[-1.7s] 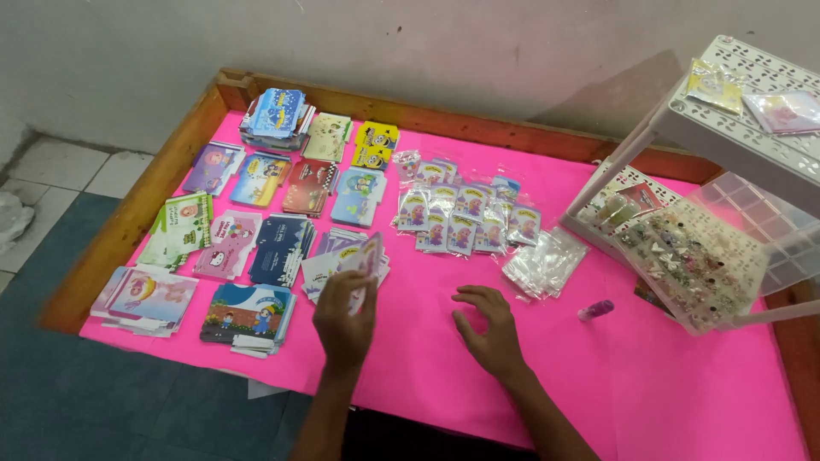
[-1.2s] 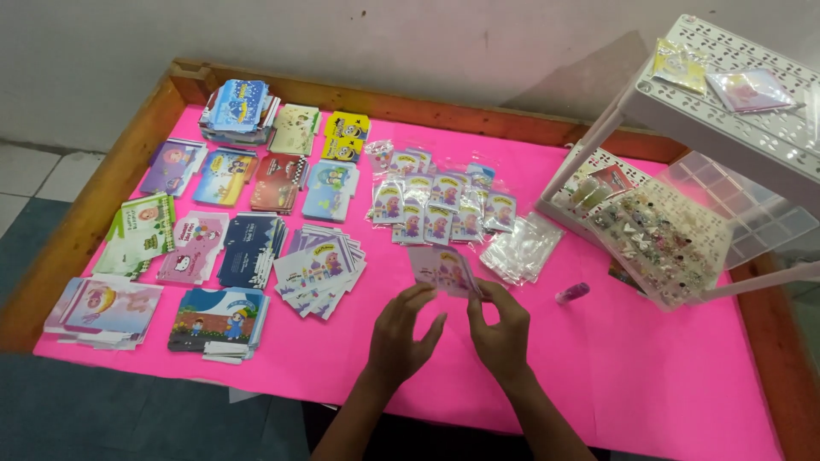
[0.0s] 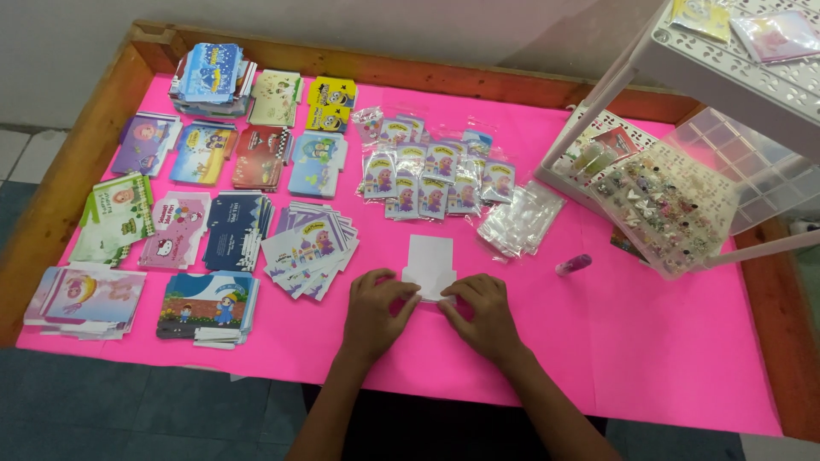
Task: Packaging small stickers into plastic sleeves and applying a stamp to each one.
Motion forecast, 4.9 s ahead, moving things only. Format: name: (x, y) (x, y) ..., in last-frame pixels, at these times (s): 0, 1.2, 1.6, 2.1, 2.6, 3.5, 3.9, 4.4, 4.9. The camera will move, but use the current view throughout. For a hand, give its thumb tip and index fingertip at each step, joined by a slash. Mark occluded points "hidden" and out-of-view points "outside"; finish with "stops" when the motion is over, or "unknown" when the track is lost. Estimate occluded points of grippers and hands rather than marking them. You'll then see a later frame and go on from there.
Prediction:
left hand: (417, 298)/(417, 291) (421, 301)/(420, 288) (440, 335)/(429, 304) (413, 325)/(406, 306) (421, 323)/(415, 307) (440, 318)/(427, 306) (424, 305)/(417, 301) (425, 296)/(418, 296) (423, 296)/(421, 287)

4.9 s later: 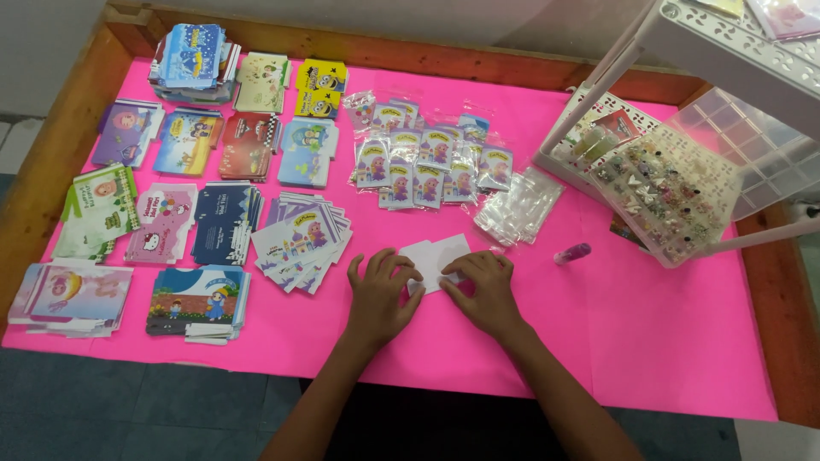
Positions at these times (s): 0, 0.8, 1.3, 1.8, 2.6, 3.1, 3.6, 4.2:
purple cartoon paper envelope: (434, 261) (435, 261) (435, 264) (435, 264) (435, 263) (431, 264) (424, 277) (417, 275)
left hand: (419, 290)/(417, 281) (448, 317)/(439, 294) (426, 318)/(421, 297) (411, 308)/(406, 290) (415, 291)/(411, 278) (415, 291)/(416, 284) (419, 291)/(412, 285) (399, 288)/(393, 268)
right hand: (443, 282)/(445, 274) (444, 280)/(445, 276) (444, 284)/(447, 279) (440, 285)/(448, 277) (449, 282)/(448, 277) (452, 268)/(459, 253) (439, 286)/(447, 257) (428, 306)/(423, 287)

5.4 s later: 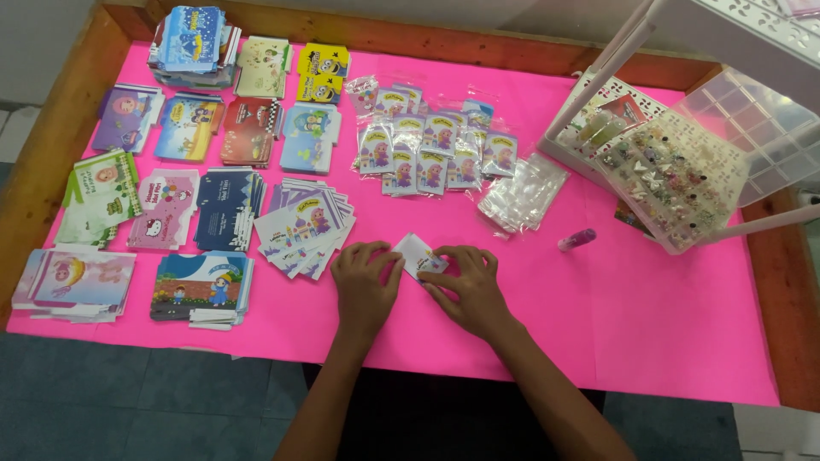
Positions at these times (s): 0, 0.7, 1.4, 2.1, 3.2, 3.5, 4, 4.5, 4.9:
purple glue stick: (577, 239) (577, 239) (577, 239) (577, 239) (577, 239) (577, 239) (582, 240) (492, 253) (437, 257)
left hand: (401, 261)/(397, 259) (427, 275)/(429, 247) (418, 268)/(428, 247) (421, 274)/(428, 247) (427, 291)/(421, 241) (428, 270)/(424, 242) (405, 245)/(413, 225) (402, 243)/(403, 226) (402, 246)/(404, 227)
right hand: (428, 286)/(422, 279) (429, 287)/(425, 279) (434, 291)/(430, 265) (433, 291)/(434, 252) (428, 294)/(429, 250) (435, 296)/(446, 242) (559, 241)/(589, 241) (473, 284)/(492, 240) (427, 265)/(432, 252)

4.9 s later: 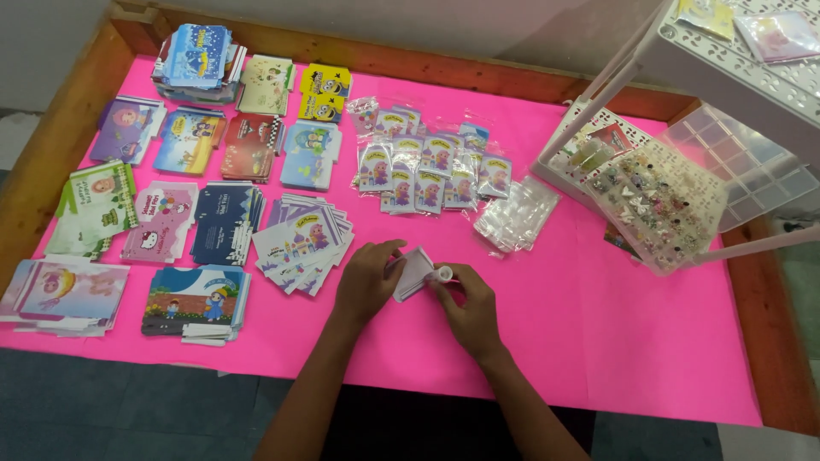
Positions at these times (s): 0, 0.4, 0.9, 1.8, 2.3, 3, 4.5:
purple glue stick: (438, 275) (427, 272) (413, 283) (417, 280) (471, 263) (437, 267) (486, 250)
left hand: (403, 263)/(405, 245) (405, 288)/(405, 249) (405, 289)/(407, 252) (401, 290)/(407, 253) (422, 299)/(426, 287) (416, 280)/(417, 271) (413, 280)/(415, 270)
right hand: (429, 283)/(433, 270) (422, 283)/(425, 266) (408, 295)/(412, 279) (408, 293)/(414, 277) (457, 273)/(466, 253) (430, 278)/(432, 260) (477, 264)/(479, 245)

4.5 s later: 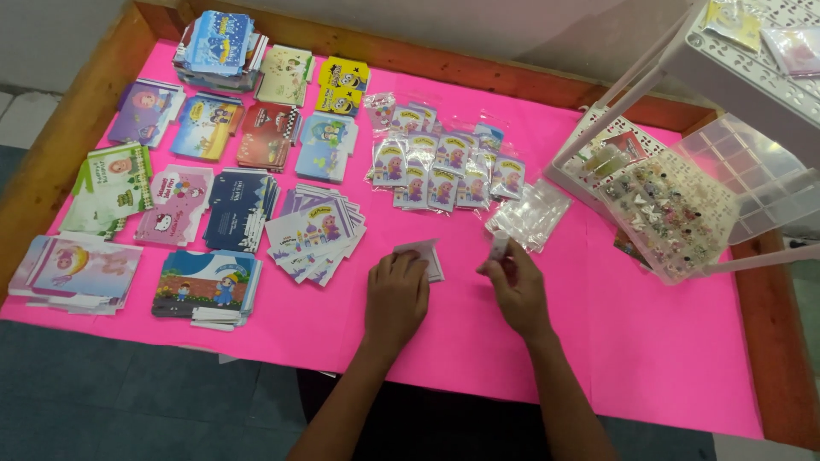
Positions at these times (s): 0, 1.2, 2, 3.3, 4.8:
purple glue stick: (497, 250) (561, 271) stops
left hand: (423, 276)/(425, 267) (423, 278)/(426, 273) (418, 298)/(415, 280) (410, 283)/(410, 263) (398, 281)/(402, 267)
right hand: (488, 263)/(490, 245) (550, 291)/(589, 258) (437, 274)/(432, 258) (427, 289)/(425, 261) (439, 273)/(444, 268)

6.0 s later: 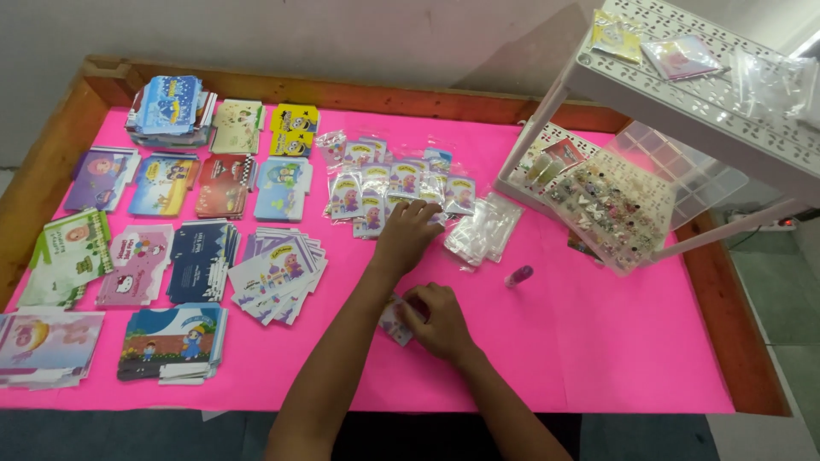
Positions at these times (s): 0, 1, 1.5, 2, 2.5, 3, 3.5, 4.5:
purple cartoon paper envelope: (397, 320) (423, 296) (414, 302) (436, 282) (412, 258) (415, 265) (418, 261) (419, 268)
clear plastic sleeve: hidden (399, 264) (402, 289) (396, 301) (398, 311) (399, 312) (403, 312) (395, 320)
left hand: (429, 233)/(436, 231) (394, 268)/(379, 238) (400, 286)/(398, 270) (391, 285)/(389, 274) (401, 295)/(393, 275) (401, 290)/(395, 274) (401, 294)/(386, 261) (402, 293)/(390, 266)
right hand: (398, 305)/(401, 301) (436, 292)/(435, 292) (425, 299)/(423, 298) (450, 278)/(444, 280) (419, 262)/(422, 264) (420, 271)/(420, 270) (423, 264)/(425, 267) (430, 272)/(428, 261)

